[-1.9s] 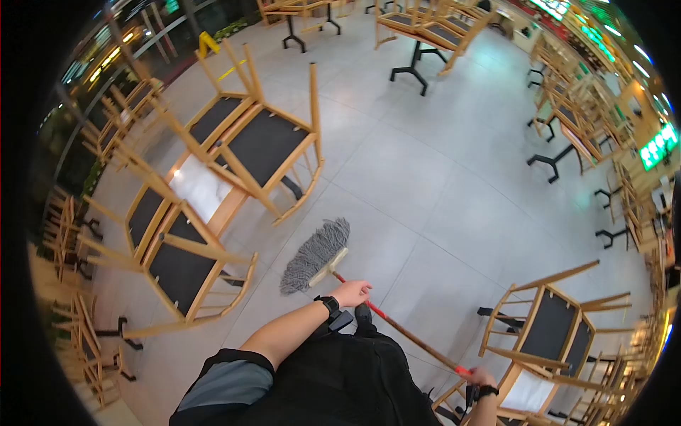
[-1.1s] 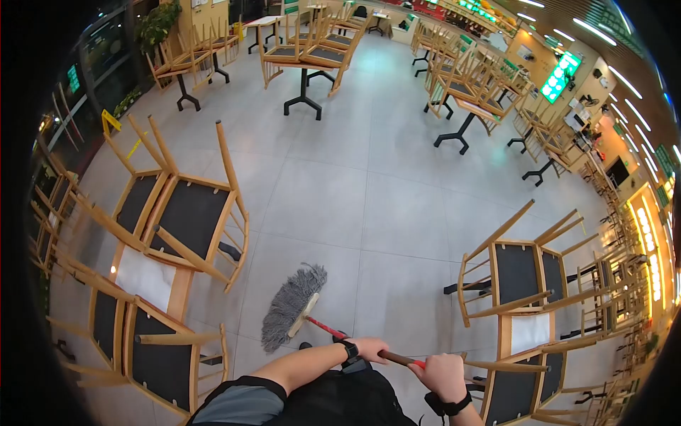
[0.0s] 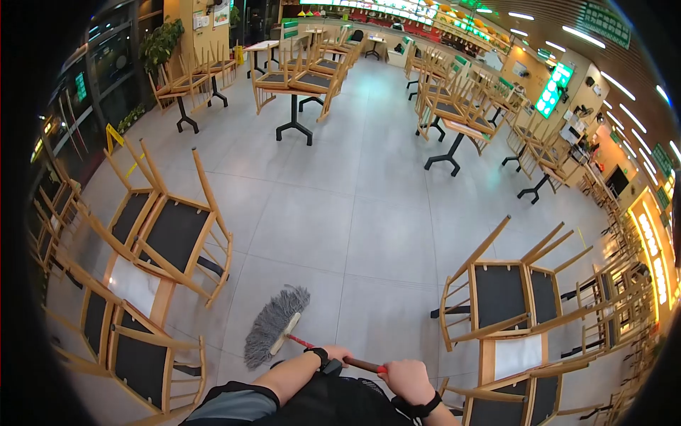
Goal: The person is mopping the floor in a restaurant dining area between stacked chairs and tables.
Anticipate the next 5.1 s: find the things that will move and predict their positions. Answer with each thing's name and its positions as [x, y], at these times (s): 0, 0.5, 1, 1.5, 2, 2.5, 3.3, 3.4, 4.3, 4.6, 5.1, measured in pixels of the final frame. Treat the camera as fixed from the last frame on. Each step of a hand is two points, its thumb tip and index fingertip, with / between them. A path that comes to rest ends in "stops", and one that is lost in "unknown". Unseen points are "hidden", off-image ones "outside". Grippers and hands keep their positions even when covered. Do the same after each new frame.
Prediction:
gray string mop with red and brown handle: [298, 341] [316, 321] [308, 274] [310, 226] [285, 189] [275, 166] [291, 164] [287, 165] [203, 166] [207, 163] [215, 146]
left hand: [346, 364]/[346, 361] [354, 352]/[355, 348] [356, 319]/[358, 315] [349, 271]/[354, 269] [323, 217]/[321, 215] [314, 193]/[314, 188] [357, 170]/[353, 171] [351, 169]/[347, 171] [236, 163]/[237, 171] [243, 162]/[250, 164] [250, 146]/[253, 149]
right hand: [379, 371]/[391, 372] [398, 354]/[403, 358] [396, 301]/[400, 303] [375, 255]/[380, 256] [342, 191]/[345, 194] [319, 181]/[319, 183] [356, 154]/[355, 154] [351, 154]/[350, 153] [240, 162]/[241, 165] [250, 147]/[250, 152] [250, 132]/[249, 136]

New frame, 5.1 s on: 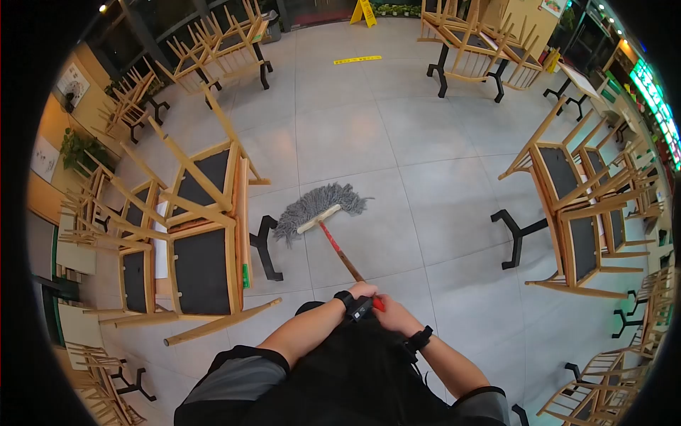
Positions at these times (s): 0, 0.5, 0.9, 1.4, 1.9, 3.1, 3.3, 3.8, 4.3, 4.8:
gray string mop with red and brown handle: [330, 239] [325, 206] [303, 177] [278, 154] [275, 129] [276, 109] [267, 104] [243, 100] [239, 89] [238, 82]
left hand: [374, 290]/[373, 297] [358, 251]/[357, 259] [353, 215]/[352, 222] [321, 185]/[322, 192] [322, 146]/[324, 153] [322, 124]/[323, 130] [316, 108]/[318, 113] [282, 100]/[284, 104] [273, 88]/[275, 90] [270, 84]/[272, 85]
right hand: [370, 305]/[376, 294] [353, 262]/[356, 254] [347, 219]/[353, 213] [309, 186]/[316, 183] [318, 150]/[324, 147] [319, 113]/[322, 113] [313, 99]/[314, 100] [279, 94]/[281, 95] [269, 78]/[270, 79] [266, 67]/[266, 68]

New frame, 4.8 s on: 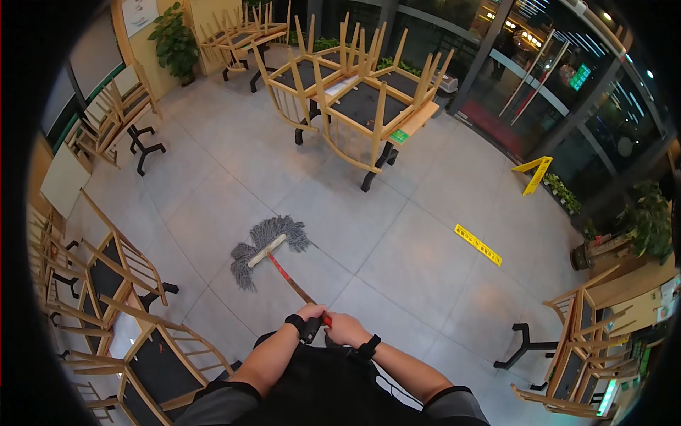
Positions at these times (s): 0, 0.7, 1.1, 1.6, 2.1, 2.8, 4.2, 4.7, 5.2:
gray string mop with red and brown handle: [280, 269] [242, 228] [210, 201] [205, 198] [211, 213] [209, 224] [194, 152] [202, 129] [202, 126]
left hand: [326, 308]/[326, 315] [302, 261]/[303, 269] [253, 231]/[255, 239] [242, 240]/[245, 249] [234, 277]/[238, 284] [215, 289]/[214, 293] [210, 192]/[212, 193] [203, 167]/[203, 164] [208, 166]/[211, 165]
right hand: [325, 326]/[327, 319] [293, 270]/[294, 262] [239, 241]/[243, 233] [225, 245]/[225, 238] [232, 263]/[228, 259] [226, 298]/[217, 302] [200, 190]/[201, 180] [198, 162]/[199, 158] [204, 156]/[206, 153]

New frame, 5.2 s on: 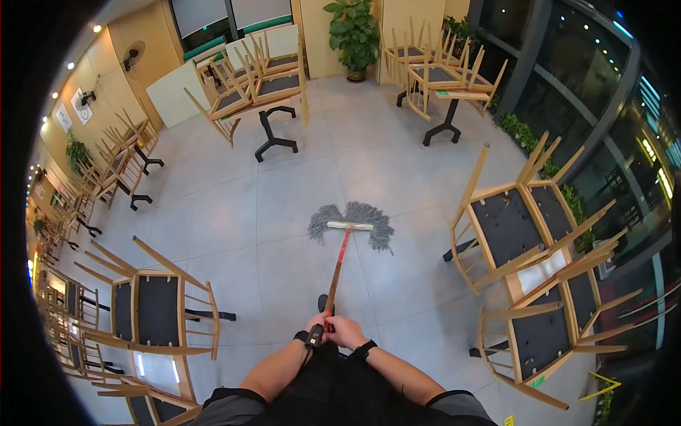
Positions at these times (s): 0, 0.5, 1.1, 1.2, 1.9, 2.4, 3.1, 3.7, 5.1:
gray string mop with red and brown handle: [344, 247] [327, 207] [332, 183] [335, 179] [358, 143] [356, 125] [342, 107] [347, 96] [355, 70]
left hand: [327, 309]/[331, 314] [331, 266]/[336, 270] [336, 246]/[340, 249] [338, 243]/[342, 246] [351, 193]/[353, 194] [355, 171]/[356, 172] [346, 142]/[349, 143] [349, 131]/[351, 131] [359, 93]/[359, 93]
right hand: [326, 332]/[329, 326] [323, 279]/[327, 273] [329, 249]/[331, 242] [331, 243]/[334, 237] [355, 183]/[357, 181] [356, 164]/[357, 162] [343, 132]/[345, 131] [348, 115]/[351, 115] [359, 81]/[360, 81]

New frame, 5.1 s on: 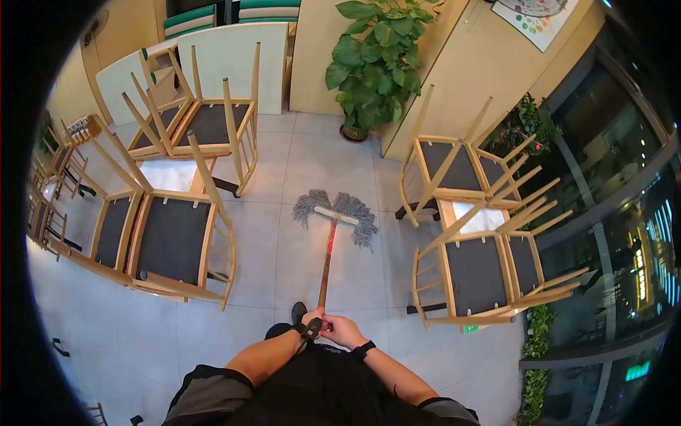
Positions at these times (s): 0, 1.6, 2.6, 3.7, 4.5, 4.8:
gray string mop with red and brown handle: [331, 239] [357, 172] [328, 169] [328, 182] [373, 193] [372, 194]
left hand: [322, 305]/[322, 311] [340, 215]/[345, 218] [282, 212]/[275, 218] [284, 151]/[276, 156] [338, 162]/[327, 165] [334, 165]/[322, 168]
right hand: [320, 330]/[324, 324] [342, 218]/[340, 220] [294, 219]/[292, 213] [283, 191]/[287, 195] [332, 195]/[334, 194] [329, 197]/[332, 197]

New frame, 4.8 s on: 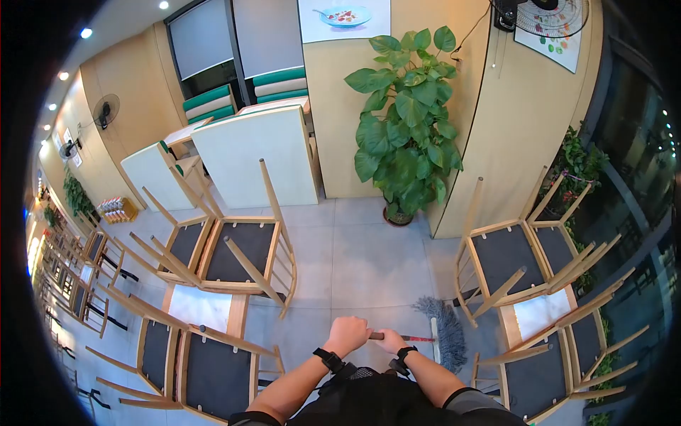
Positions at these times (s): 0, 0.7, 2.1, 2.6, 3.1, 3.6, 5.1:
gray string mop with red and brown handle: [419, 339] [411, 342] [445, 328] [448, 329] [419, 339] [423, 336] [451, 333]
left hand: [372, 327]/[359, 329] [356, 336]/[346, 338] [392, 329]/[385, 331] [392, 335]/[383, 336] [351, 342]/[342, 339] [352, 342]/[343, 340] [398, 321]/[388, 323]
right hand: [374, 337]/[377, 335] [366, 345]/[370, 342] [399, 340]/[402, 338] [398, 342]/[400, 340] [363, 351]/[367, 347] [365, 354]/[368, 349] [400, 336]/[403, 333]

